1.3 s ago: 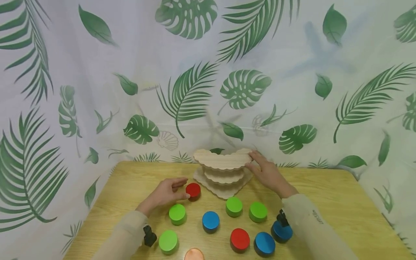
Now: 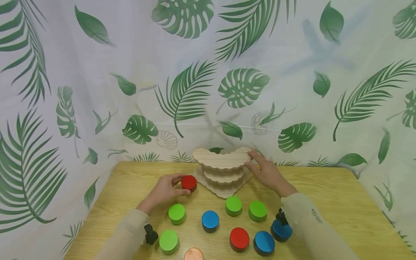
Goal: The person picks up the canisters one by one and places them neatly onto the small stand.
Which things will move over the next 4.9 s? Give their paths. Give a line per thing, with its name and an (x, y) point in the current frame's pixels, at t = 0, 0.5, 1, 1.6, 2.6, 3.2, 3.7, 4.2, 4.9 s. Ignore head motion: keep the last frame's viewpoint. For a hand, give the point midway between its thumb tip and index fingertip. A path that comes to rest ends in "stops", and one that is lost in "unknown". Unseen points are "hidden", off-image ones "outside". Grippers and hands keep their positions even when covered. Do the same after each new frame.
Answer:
small red canister: (189, 183) (185, 169) (187, 156) (192, 152) (211, 148) (226, 145) (237, 146) (239, 148) (242, 149)
left hand: (198, 179) (195, 166) (197, 154) (201, 150) (219, 147) (234, 144) (244, 145) stops

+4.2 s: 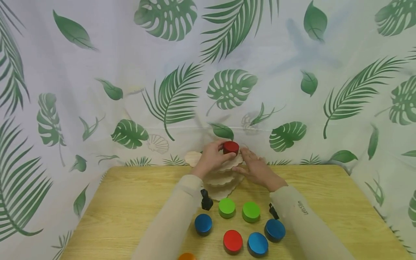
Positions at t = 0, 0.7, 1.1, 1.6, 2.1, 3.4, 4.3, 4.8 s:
green canister: (169, 219) (169, 219) (169, 219) (169, 219) (169, 219) (169, 218) (169, 203) (179, 185)
left hand: (238, 146) (238, 147) (219, 144) (186, 168) (178, 188) (179, 210) (180, 196) (189, 181)

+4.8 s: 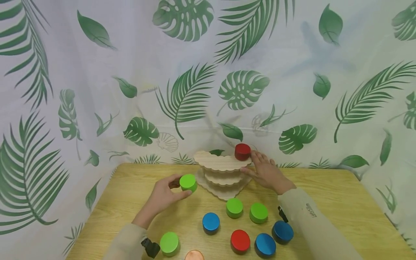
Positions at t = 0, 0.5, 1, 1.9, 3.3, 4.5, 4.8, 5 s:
green canister: (188, 183) (194, 174) (199, 169) (216, 155) (227, 154) stops
left hand: (198, 180) (204, 171) (208, 165) (224, 154) (234, 154) (233, 152) (226, 152) (221, 157)

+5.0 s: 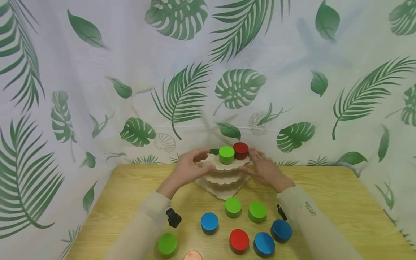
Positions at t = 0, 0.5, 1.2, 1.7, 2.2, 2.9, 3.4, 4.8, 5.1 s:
green canister: (168, 245) (168, 245) (168, 245) (168, 245) (168, 245) (167, 244) (167, 242) (178, 189) (188, 178)
left hand: (219, 157) (206, 177) (179, 206) (171, 223) (175, 232) (177, 234) (177, 232) (187, 184) (196, 175)

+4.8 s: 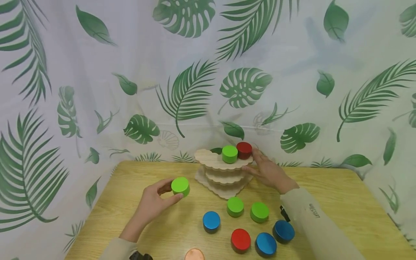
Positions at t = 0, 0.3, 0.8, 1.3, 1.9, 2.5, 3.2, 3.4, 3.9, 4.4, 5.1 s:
green canister: (181, 187) (191, 177) (202, 164) (209, 158) (212, 155) stops
left hand: (190, 182) (199, 173) (209, 161) (217, 156) (219, 153) (220, 153) (218, 153) (219, 153) (219, 152) (208, 159) (210, 188)

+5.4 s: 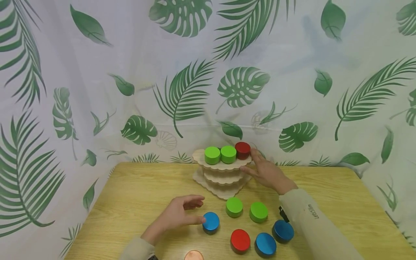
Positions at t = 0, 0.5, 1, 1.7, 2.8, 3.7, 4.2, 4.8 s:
blue canister: (211, 222) (211, 222) (210, 222) (210, 222) (205, 211) (192, 164) (194, 157) (196, 153)
left hand: (211, 201) (213, 209) (215, 211) (216, 214) (212, 203) (200, 162) (202, 156) (205, 151)

